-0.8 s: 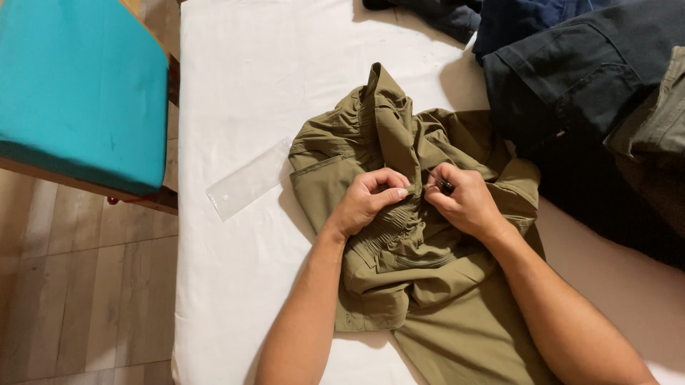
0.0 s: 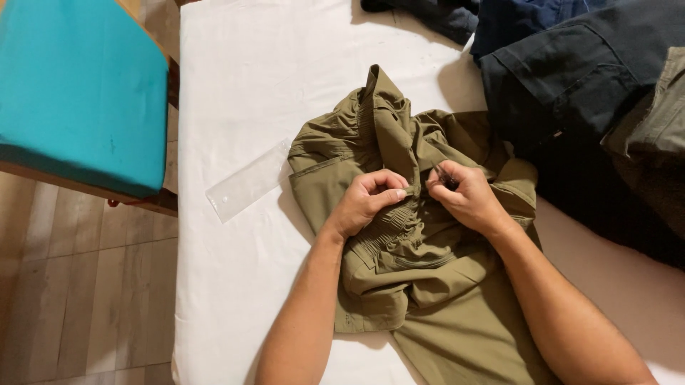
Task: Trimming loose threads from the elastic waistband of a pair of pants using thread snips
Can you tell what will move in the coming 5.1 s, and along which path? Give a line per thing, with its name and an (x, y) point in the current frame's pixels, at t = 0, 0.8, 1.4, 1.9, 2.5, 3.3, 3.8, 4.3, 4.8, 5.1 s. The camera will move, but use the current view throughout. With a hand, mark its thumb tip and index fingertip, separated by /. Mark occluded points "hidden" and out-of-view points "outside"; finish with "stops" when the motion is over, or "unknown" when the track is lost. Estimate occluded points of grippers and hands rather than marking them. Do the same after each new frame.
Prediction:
thread snips: (443, 180) (458, 186) (458, 179) (463, 165) stops
left hand: (406, 194)/(402, 197) (386, 182)/(378, 180) (382, 172)/(370, 157) (427, 204)/(426, 158) (437, 207)/(405, 167) (424, 204)/(411, 190) (418, 203)/(421, 183) (423, 200)/(427, 172) (423, 209)/(406, 173) (427, 196)/(408, 194)
right hand: (429, 184)/(430, 185) (437, 211)/(436, 207) (434, 181)/(415, 172) (437, 161)/(420, 163) (433, 162)/(425, 171) (437, 181)/(423, 171) (438, 177)/(429, 166) (433, 183)/(428, 170) stops

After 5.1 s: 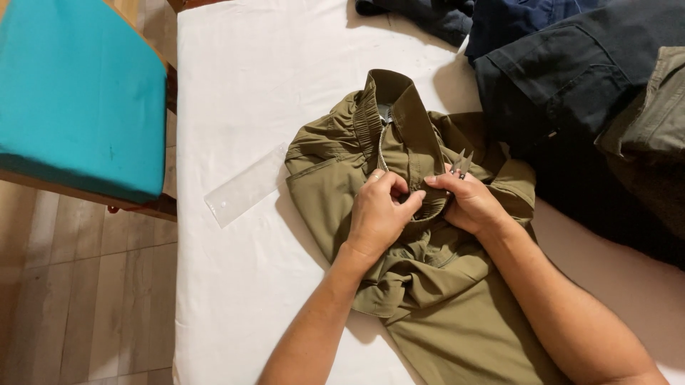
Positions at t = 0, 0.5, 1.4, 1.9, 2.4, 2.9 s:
left hand: (421, 197)/(403, 195) (403, 186)/(408, 187) (380, 175)/(388, 175) (146, 175)/(160, 174) (278, 147)/(265, 125) (416, 190)/(403, 203)
right hand: (430, 180)/(426, 172) (422, 175)/(442, 183) (422, 172)/(435, 183) (447, 137)/(432, 177) (441, 150)/(435, 175) (443, 159)/(421, 177)

